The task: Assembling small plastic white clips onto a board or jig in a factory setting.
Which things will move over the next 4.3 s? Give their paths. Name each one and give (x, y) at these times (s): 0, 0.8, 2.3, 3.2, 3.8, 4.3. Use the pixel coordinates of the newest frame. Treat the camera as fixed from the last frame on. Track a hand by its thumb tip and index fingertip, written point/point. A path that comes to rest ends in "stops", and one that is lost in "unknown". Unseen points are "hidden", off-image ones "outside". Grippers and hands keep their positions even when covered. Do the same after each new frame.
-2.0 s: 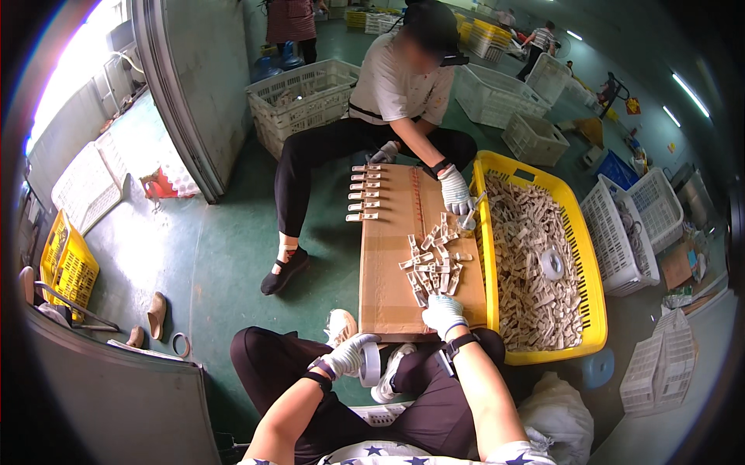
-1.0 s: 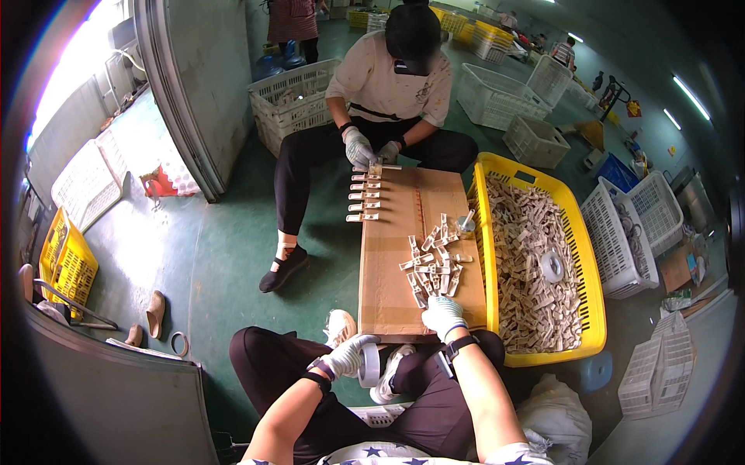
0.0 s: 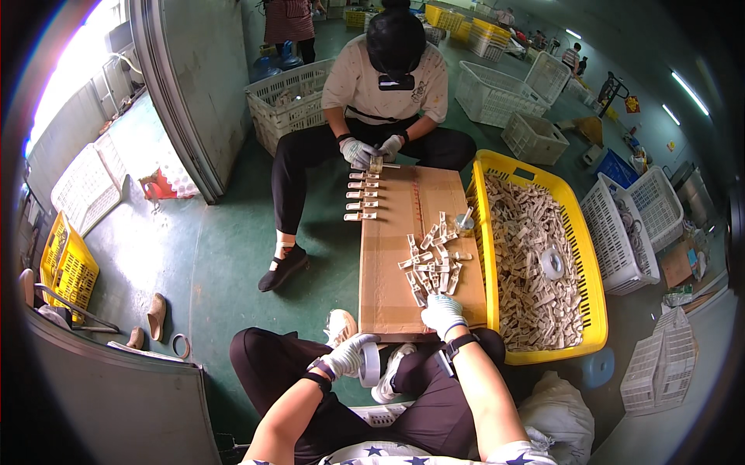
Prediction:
small knife with gray handle: hidden hidden (434, 303) (404, 337) (372, 373) hidden
right hand: (431, 312)/(434, 308) (432, 312)/(435, 308) (432, 311)/(435, 306) (404, 344)/(401, 339) (380, 369)/(381, 361) (373, 384)/(370, 377)

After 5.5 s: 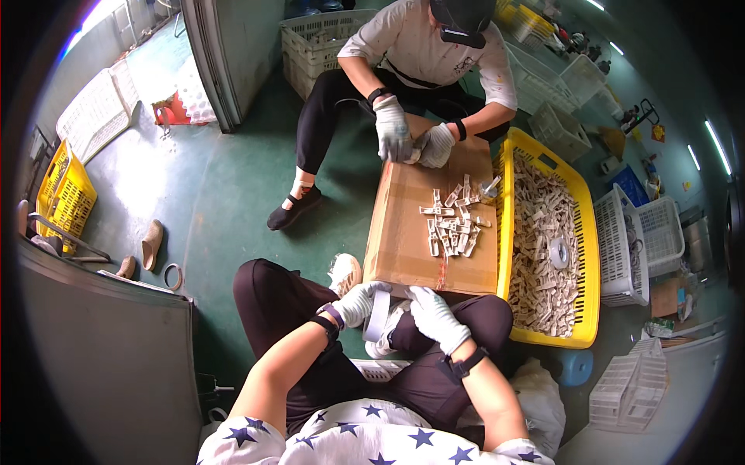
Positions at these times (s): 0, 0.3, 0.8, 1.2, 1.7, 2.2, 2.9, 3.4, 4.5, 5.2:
roll of white tape: (377, 315) (380, 316) (385, 320) (381, 332) (368, 324) (405, 256) (439, 216) (440, 225) (422, 230) (377, 310)
small knife with gray handle: hidden hidden hidden hidden (447, 247) (467, 262) stops
left hand: (387, 287)/(388, 294) (389, 292)/(392, 296) (397, 308)/(399, 297) (390, 318)/(393, 309) (376, 310)/(382, 299) (394, 220)/(400, 218) (423, 189)/(420, 153) (407, 137)/(398, 130) (399, 132)/(385, 130) (355, 296)/(363, 271)
right hand: (411, 306)/(409, 294) (407, 286)/(406, 285) (410, 286)/(411, 285) (403, 290)/(403, 287) (445, 272)/(445, 254) (416, 262)/(399, 251) (431, 231)/(426, 209) (434, 258)/(428, 230) (418, 259)/(402, 239) (375, 307)/(366, 303)

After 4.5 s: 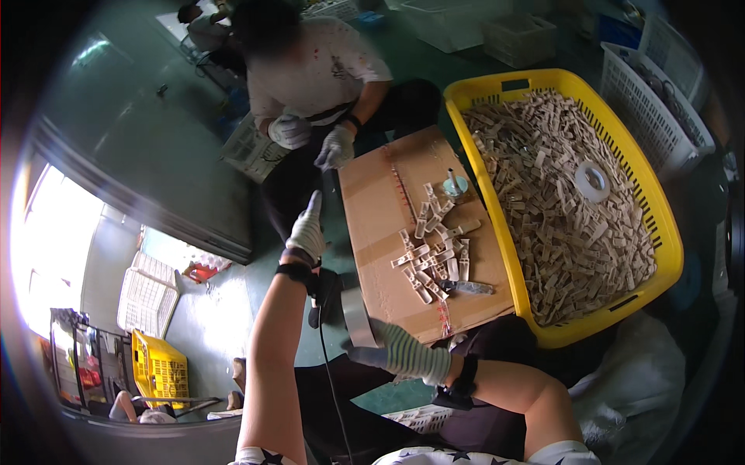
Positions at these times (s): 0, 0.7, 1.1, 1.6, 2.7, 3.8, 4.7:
roll of white tape: (357, 319) (395, 380) (405, 372) (403, 372) (406, 370) (406, 376) (399, 380)
left hand: (326, 208)/(325, 206) (384, 366)/(380, 343) (403, 367)/(401, 346) (404, 365)/(402, 347) (404, 362)/(408, 346) (402, 356)/(413, 356) (400, 356)/(413, 355)
right hand: (354, 356)/(348, 333) (388, 380)/(385, 375) (403, 376)/(399, 373) (395, 373)/(389, 369) (395, 375)/(394, 376) (407, 375)/(404, 372) (415, 353)/(417, 339)

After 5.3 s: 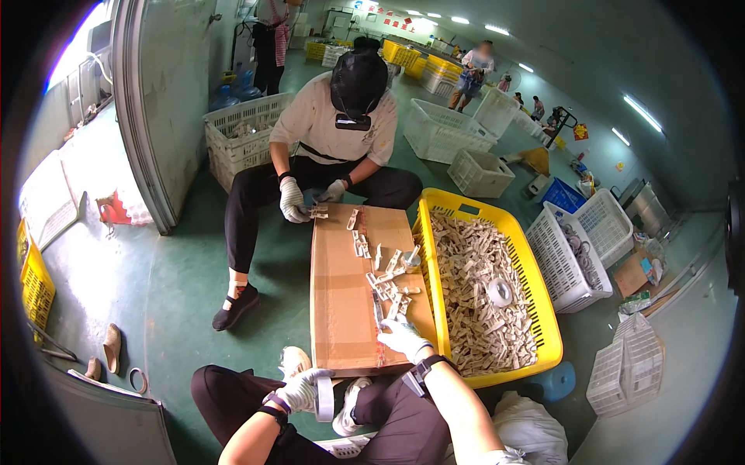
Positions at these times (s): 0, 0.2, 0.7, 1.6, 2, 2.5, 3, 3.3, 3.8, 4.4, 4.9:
small knife with gray handle: (378, 314) (378, 314) (378, 314) (378, 314) (376, 309) (364, 324) (351, 339) stops
right hand: (382, 340)/(386, 326) (381, 338)/(390, 314) (384, 335)/(392, 326) (402, 328)/(401, 327) (371, 335)/(374, 319) (367, 340)/(370, 331) (360, 349)/(360, 343) stops

